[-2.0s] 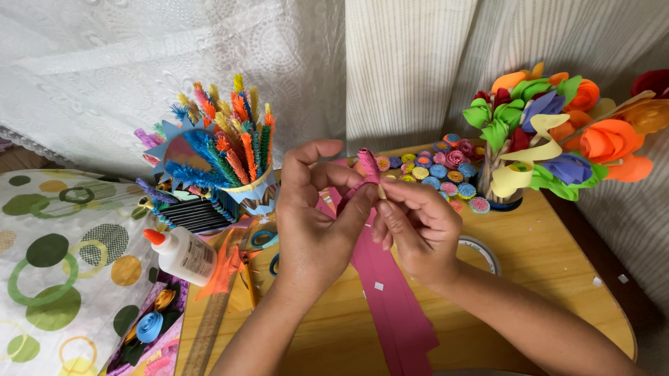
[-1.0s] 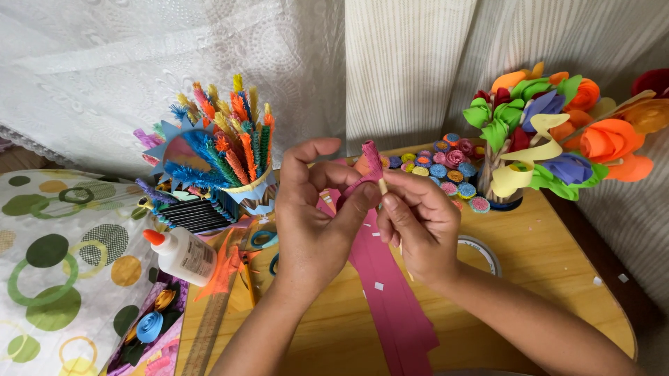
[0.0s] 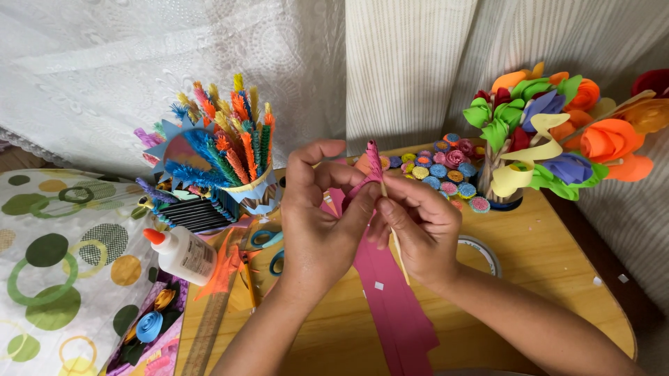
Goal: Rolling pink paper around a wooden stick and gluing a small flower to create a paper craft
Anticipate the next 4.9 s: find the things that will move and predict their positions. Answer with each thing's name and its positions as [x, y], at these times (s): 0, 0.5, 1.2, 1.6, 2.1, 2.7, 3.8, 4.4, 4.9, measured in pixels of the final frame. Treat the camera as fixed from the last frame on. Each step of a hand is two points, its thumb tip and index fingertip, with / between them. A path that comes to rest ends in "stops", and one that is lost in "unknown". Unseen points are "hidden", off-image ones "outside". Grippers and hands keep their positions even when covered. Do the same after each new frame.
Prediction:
wooden stick with pink paper wrapped tip: [385, 194] [389, 191] [386, 192] [387, 191] [388, 192] [387, 193] [386, 194] [391, 188] [395, 181]
left hand: [373, 183]/[341, 153] [376, 183]/[340, 147] [378, 189]/[369, 191] [377, 184]/[367, 198] [374, 181]/[369, 197] stops
right hand: [384, 206]/[386, 177] [391, 201]/[389, 172] [388, 201]/[387, 174] [389, 198]/[386, 171] [383, 204]/[389, 170] [389, 204]/[389, 172] [389, 202]/[387, 181] [387, 197]/[389, 174] [392, 193]/[396, 169]

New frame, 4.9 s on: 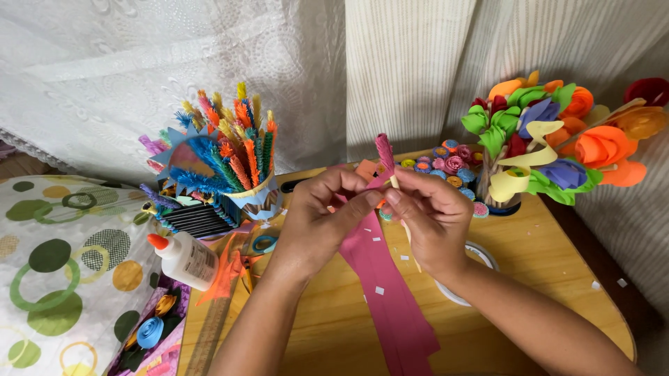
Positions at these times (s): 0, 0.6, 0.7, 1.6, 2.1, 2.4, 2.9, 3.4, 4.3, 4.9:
left hand: [379, 198]/[372, 198] [376, 193]/[371, 201] [376, 193]/[371, 201] [374, 193]/[369, 200] [375, 192]/[368, 201] [373, 188]/[367, 198] [372, 188]/[366, 199] [373, 189]/[367, 199] [378, 195]/[368, 173] [388, 193]/[380, 191]
right hand: [391, 197]/[396, 174] [397, 194]/[394, 171] [396, 195]/[394, 172] [393, 198]/[391, 180] [386, 200]/[386, 177] [385, 200]/[384, 178] [387, 200]/[383, 179] [390, 201]/[387, 175] stops

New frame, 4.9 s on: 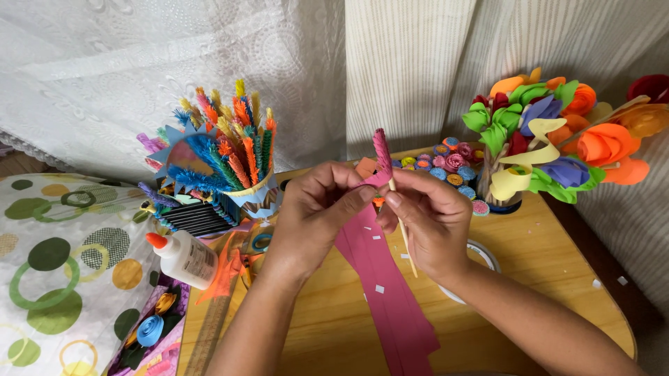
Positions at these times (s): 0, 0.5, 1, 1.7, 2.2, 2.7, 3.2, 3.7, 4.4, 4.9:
left hand: [390, 191]/[382, 190] [391, 192]/[385, 197] [376, 190]/[370, 196] [395, 189]/[388, 198] [388, 189]/[384, 198] [387, 186]/[386, 197] [376, 191]/[361, 160] [374, 191]/[358, 160] [377, 192]/[359, 165] [378, 192]/[361, 167]

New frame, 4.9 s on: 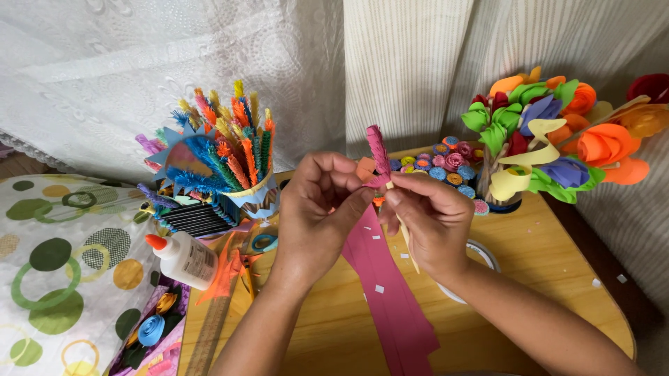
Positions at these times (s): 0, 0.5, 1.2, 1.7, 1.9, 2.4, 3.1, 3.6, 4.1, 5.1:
left hand: [376, 192]/[358, 167] [373, 191]/[355, 166] [386, 192]/[367, 166] [381, 192]/[363, 166] [374, 190]/[354, 158] [380, 197]/[372, 188] [396, 193]/[389, 196] [389, 189]/[380, 193] [390, 190]/[383, 195] [393, 189]/[388, 197]
right hand: [390, 196]/[391, 179] [388, 196]/[388, 176] [388, 197]/[387, 177] [378, 204]/[380, 186] [388, 196]/[388, 177] [392, 187]/[396, 168] [394, 188]/[393, 172] [388, 191]/[389, 172] [390, 191]/[388, 172] [384, 197]/[384, 172]

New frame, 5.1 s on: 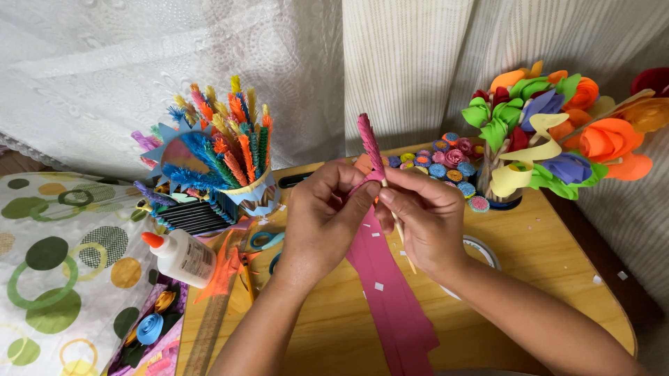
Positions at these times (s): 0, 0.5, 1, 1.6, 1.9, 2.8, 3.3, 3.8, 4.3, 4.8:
left hand: [393, 186]/[388, 194] [391, 185]/[385, 195] [385, 184]/[383, 192] [373, 181]/[369, 185] [374, 180]/[368, 187] [392, 182]/[386, 191] [394, 181]/[388, 191] [390, 182]/[385, 193] [392, 182]/[387, 195] [391, 182]/[385, 179]

